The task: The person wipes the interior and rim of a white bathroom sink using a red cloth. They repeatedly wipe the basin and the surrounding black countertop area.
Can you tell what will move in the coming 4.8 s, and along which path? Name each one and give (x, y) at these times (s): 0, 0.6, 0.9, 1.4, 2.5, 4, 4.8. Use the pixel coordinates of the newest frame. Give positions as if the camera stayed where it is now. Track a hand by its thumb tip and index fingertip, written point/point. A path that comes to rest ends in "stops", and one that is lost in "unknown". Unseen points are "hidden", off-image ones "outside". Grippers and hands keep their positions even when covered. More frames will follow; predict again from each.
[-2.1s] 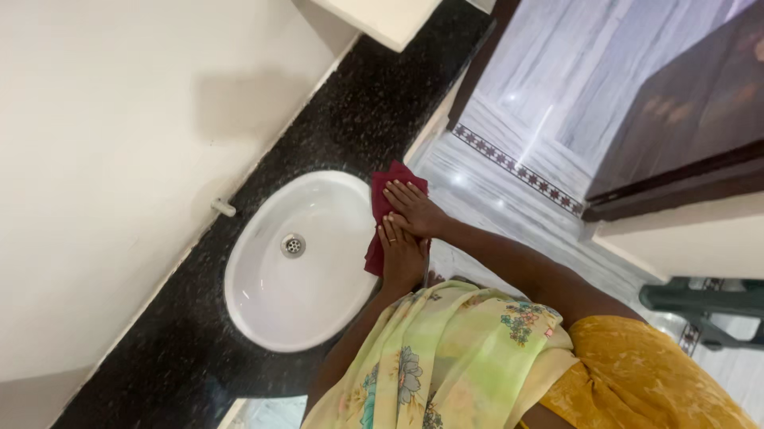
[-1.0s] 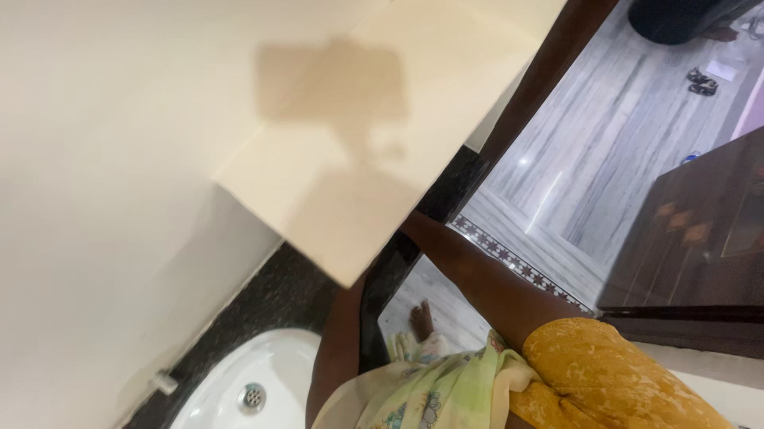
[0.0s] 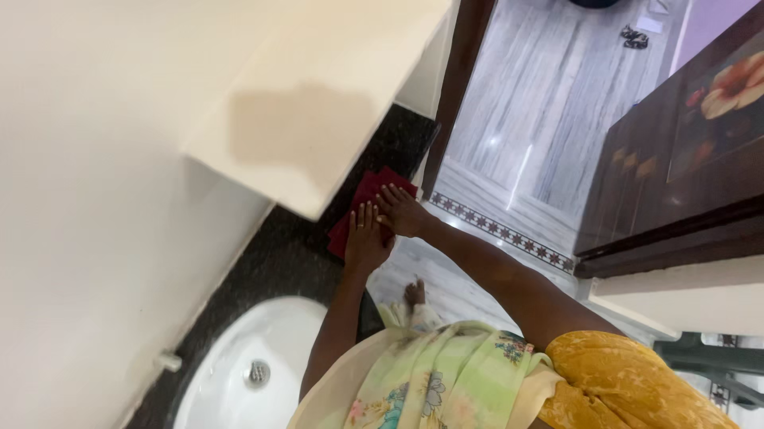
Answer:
dark red cloth: (371, 212) (373, 347) (357, 415) outside outside (218, 384) (215, 384)
left hand: (391, 235)/(374, 208) (405, 374)/(394, 344) outside/(366, 413) outside outside (244, 379)/(237, 354) (237, 387)/(220, 361)
right hand: (378, 220)/(378, 196) (397, 354)/(407, 340) (387, 421)/(373, 401) outside/(351, 420) outside/(355, 417) outside/(353, 417) outside/(348, 428)

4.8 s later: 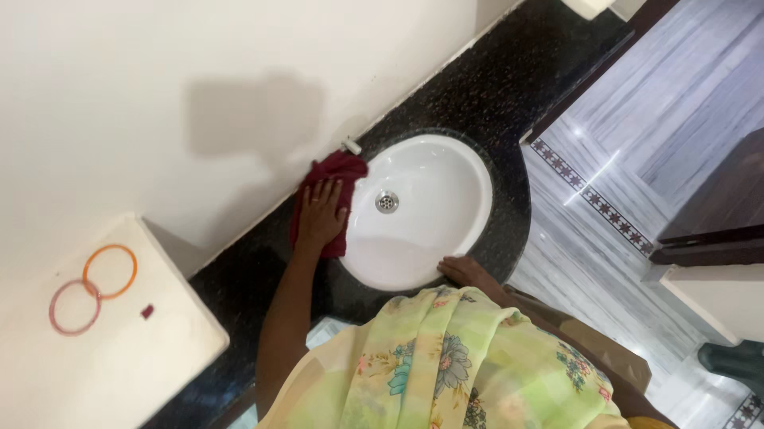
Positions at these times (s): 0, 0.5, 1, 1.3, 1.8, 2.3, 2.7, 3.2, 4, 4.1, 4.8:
dark red cloth: (327, 200) (321, 289) (428, 286) (467, 266) (473, 243) (495, 182) (456, 120) (484, 114) (526, 105) (508, 116) (473, 243)
left hand: (344, 210)/(338, 181) (351, 283)/(324, 269) (459, 297)/(447, 271) (478, 276)/(475, 248) (482, 274)/(465, 243) (502, 196)/(481, 174) (504, 186)/(475, 167) (503, 195)/(481, 173) (501, 191)/(481, 166) (499, 187)/(477, 163) (447, 271)/(447, 255)
right hand: (449, 291)/(442, 267) (461, 291)/(460, 272) (498, 324)/(498, 306) (491, 293)/(496, 272) (457, 264)/(474, 239) (483, 198)/(507, 168) (433, 113)/(449, 89) (486, 52)/(494, 26) (509, 89)/(527, 68) (487, 109)/(503, 86) (450, 250)/(448, 231)

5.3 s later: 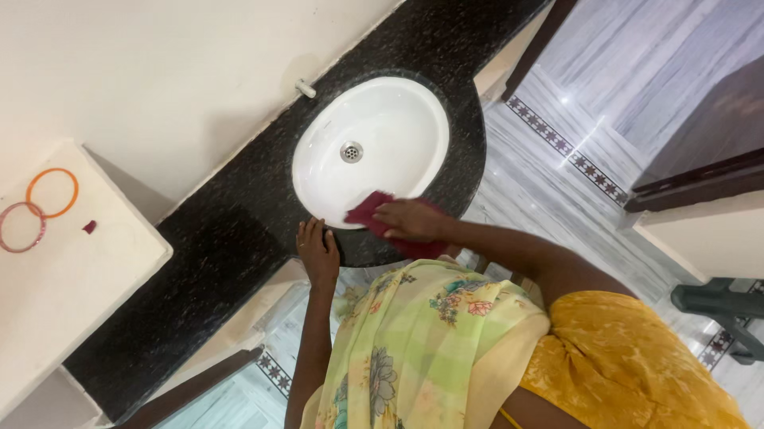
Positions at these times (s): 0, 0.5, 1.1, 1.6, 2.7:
dark red cloth: (396, 224) (415, 172) (367, 157) (409, 175) (421, 219)
left hand: (328, 232)/(323, 222) (338, 217)/(334, 210) (338, 216)/(333, 209) (336, 214)/(329, 207) (404, 237)/(403, 225)
right hand: (384, 237)/(375, 213) (400, 186)/(401, 172) (354, 169)/(346, 147) (395, 189)/(397, 170) (447, 210)/(461, 196)

